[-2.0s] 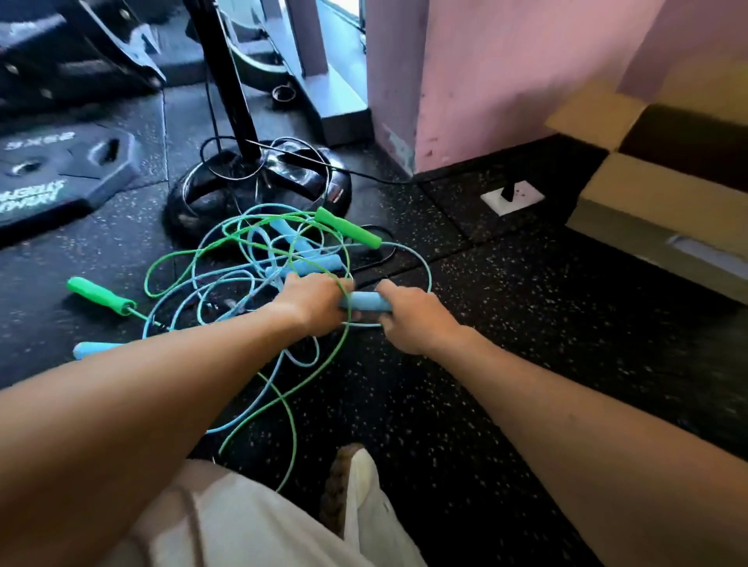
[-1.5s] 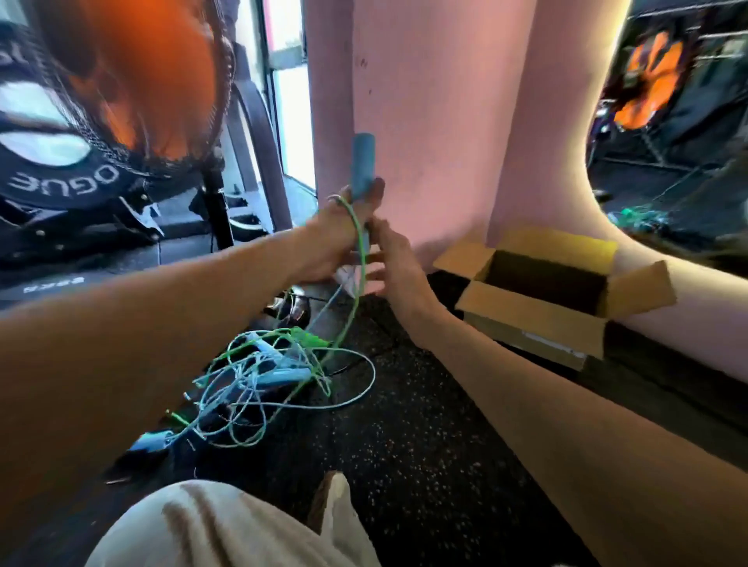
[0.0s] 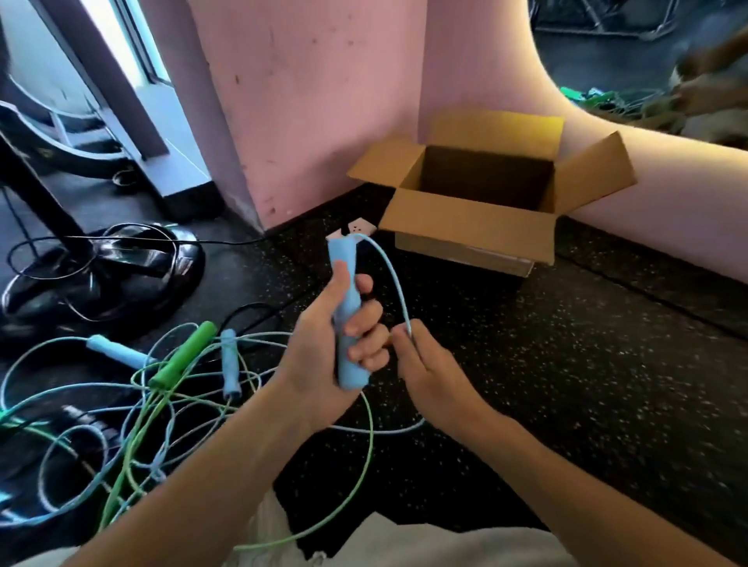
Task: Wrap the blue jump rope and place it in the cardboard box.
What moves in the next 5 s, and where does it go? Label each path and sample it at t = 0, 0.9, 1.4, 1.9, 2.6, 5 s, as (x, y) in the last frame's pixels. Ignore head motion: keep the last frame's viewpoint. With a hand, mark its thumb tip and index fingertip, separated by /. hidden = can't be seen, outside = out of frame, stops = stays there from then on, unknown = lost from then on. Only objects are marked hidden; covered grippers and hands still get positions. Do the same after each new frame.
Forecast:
light blue jump rope: (348, 313) (368, 272) outside (345, 339) (283, 264) (321, 299)
left hand: (347, 260)/(375, 285) (445, 169)/(429, 254) unknown
right hand: (394, 332)/(394, 351) (441, 146)/(453, 244) unknown

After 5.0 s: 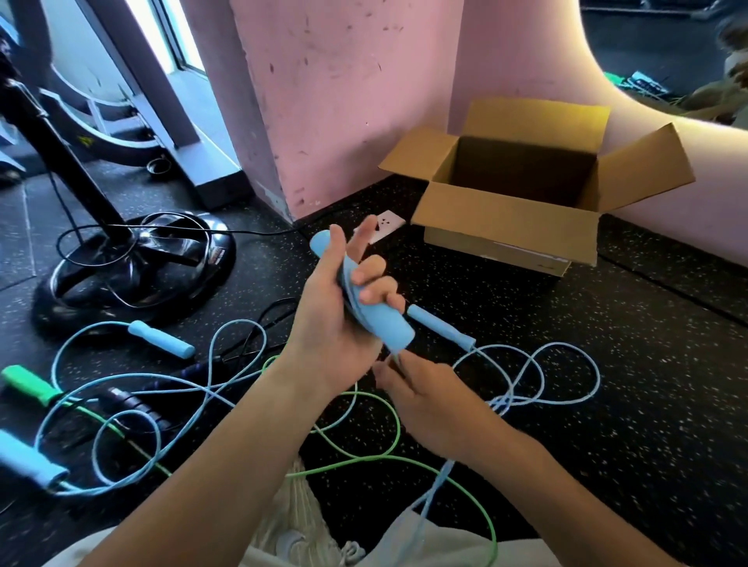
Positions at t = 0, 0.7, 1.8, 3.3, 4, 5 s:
light blue jump rope: (362, 298) (393, 373) (395, 294) (378, 374) (410, 382) (410, 355)
left hand: (350, 231)/(388, 227) (453, 319)/(436, 384) (424, 300)/(423, 315) (445, 373)/(443, 407) (472, 349)/(433, 401) (432, 284)/(430, 366)
right hand: (377, 362)/(388, 385) (428, 331)/(451, 340) (430, 305)/(431, 351) (404, 352)/(423, 283) (459, 280)/(454, 311) (439, 288)/(458, 355)

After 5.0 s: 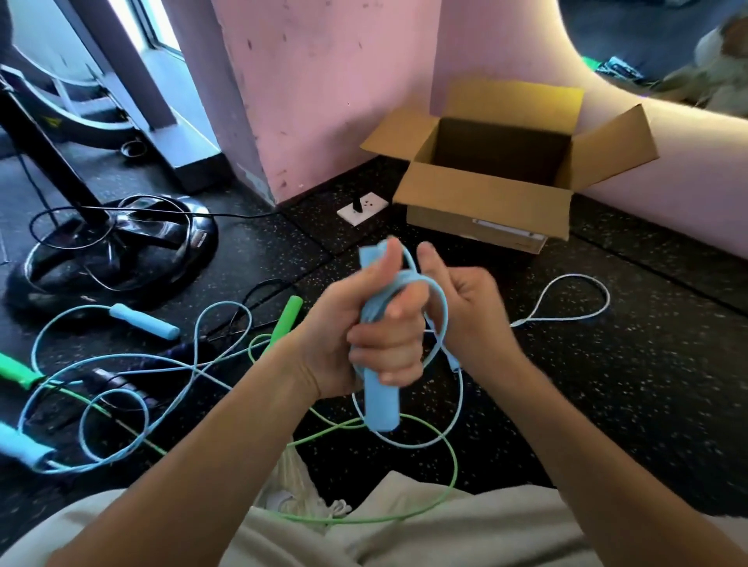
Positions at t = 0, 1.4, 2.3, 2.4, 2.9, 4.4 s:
light blue jump rope: (388, 316) (337, 294) (335, 263) (350, 268) (342, 286) (369, 305)
left hand: (406, 244)/(405, 318) (346, 216)/(353, 251) (377, 267)/(367, 243) (404, 274)/(400, 249) (359, 302)/(335, 311) (408, 323)/(387, 334)
right hand: (416, 255)/(435, 319) (386, 312)/(380, 313) (498, 249)/(471, 237) (481, 263)/(455, 252) (518, 264)/(503, 236) (402, 245)/(395, 307)

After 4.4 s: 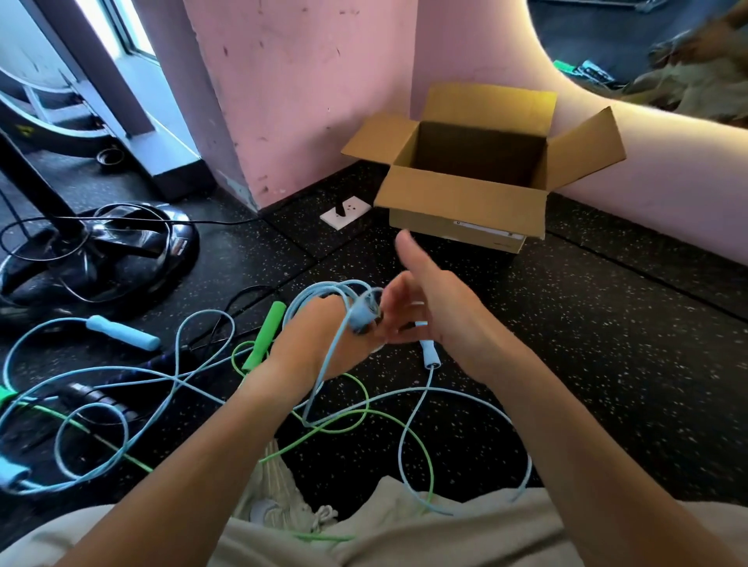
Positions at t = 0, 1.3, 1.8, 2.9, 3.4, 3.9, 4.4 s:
light blue jump rope: (348, 309) (322, 318) (324, 313) (327, 322) (331, 300) (316, 281) (352, 329)
left hand: (388, 325)/(369, 336) (326, 241)/(336, 269) (364, 268)/(359, 326) (373, 285)/(364, 347) (292, 217)/(338, 257) (362, 268)/(332, 315) (368, 270)/(380, 302)
right hand: (376, 248)/(373, 310) (377, 310)/(367, 329) (361, 289)/(392, 341) (380, 270)/(397, 329) (361, 308)/(373, 356) (371, 285)/(402, 333) (385, 251)/(415, 311)

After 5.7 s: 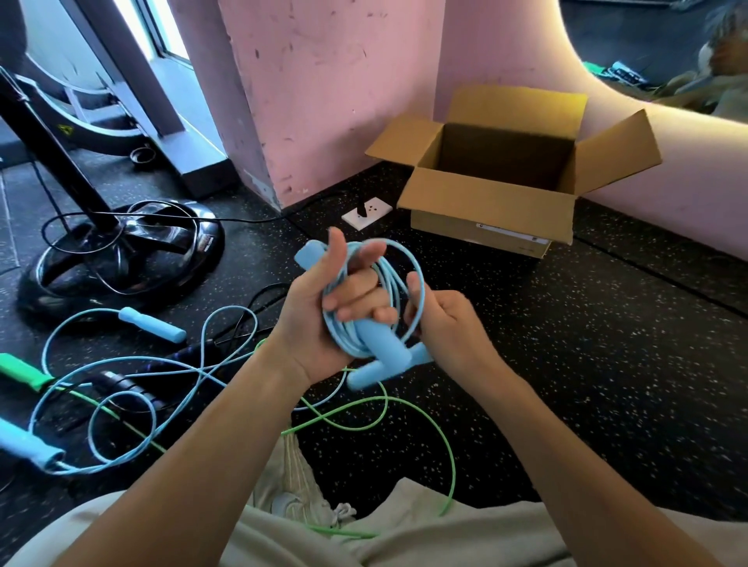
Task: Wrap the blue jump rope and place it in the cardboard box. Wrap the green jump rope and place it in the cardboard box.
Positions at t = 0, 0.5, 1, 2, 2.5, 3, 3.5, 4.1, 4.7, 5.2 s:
light blue jump rope: (369, 309) (318, 267) (374, 324) (423, 313) (492, 276) (502, 235) (533, 248) (546, 293) (428, 267) (418, 235)
open cardboard box: (498, 174) (498, 174) (498, 174) (498, 174) (498, 174) (498, 174) (500, 193) (496, 272) (479, 256) (481, 250)
left hand: (342, 233)/(388, 252) (375, 253)/(373, 244) (408, 295)/(398, 315) (426, 328)/(419, 284) (490, 295)/(483, 242) (483, 201)/(491, 227) (483, 241)/(485, 242) (452, 351)/(464, 366) (438, 340)/(446, 360) (438, 326)/(445, 346)
right hand: (405, 278)/(417, 337) (347, 370)/(346, 341) (392, 321)/(408, 269) (414, 275)/(427, 286) (484, 252)/(496, 263) (511, 212)/(523, 222) (540, 222)/(554, 230) (550, 252)/(560, 265) (409, 242)/(435, 261) (410, 247)/(432, 244)

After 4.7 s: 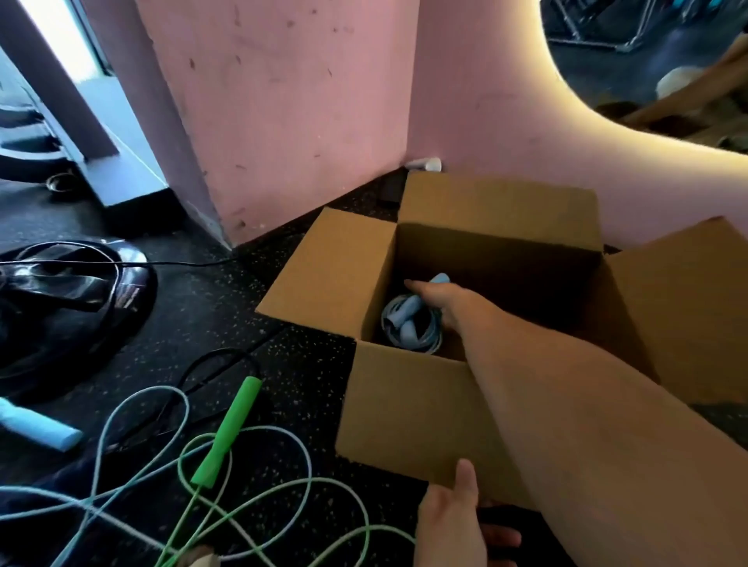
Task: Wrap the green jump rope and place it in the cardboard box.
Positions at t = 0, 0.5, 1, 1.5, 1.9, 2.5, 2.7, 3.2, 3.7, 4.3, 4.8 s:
light blue jump rope: (413, 319) (405, 295) (437, 295) stops
green jump rope: (240, 497) (240, 497) (240, 497) (263, 511) (293, 477) (328, 453) (344, 475) (410, 425) (449, 365) (596, 304) (696, 363)
open cardboard box: (491, 327) (494, 320) (511, 319) (534, 287) stops
left hand: (438, 443)/(454, 479) (438, 426)/(448, 449) (412, 482)/(415, 494) (311, 521)/(315, 524) (309, 449)/(303, 524) (116, 416)/(165, 523) (82, 427)/(142, 566) (320, 472)/(338, 486) (285, 452)/(307, 455) unknown
right hand: (389, 289)/(419, 307) (395, 310)/(421, 300) (511, 454)/(483, 378) outside/(348, 487) (347, 462)/(332, 479) (492, 429)/(447, 371) outside/(287, 547) (395, 460)/(413, 441) (544, 359)/(530, 330) (740, 272)/outside outside

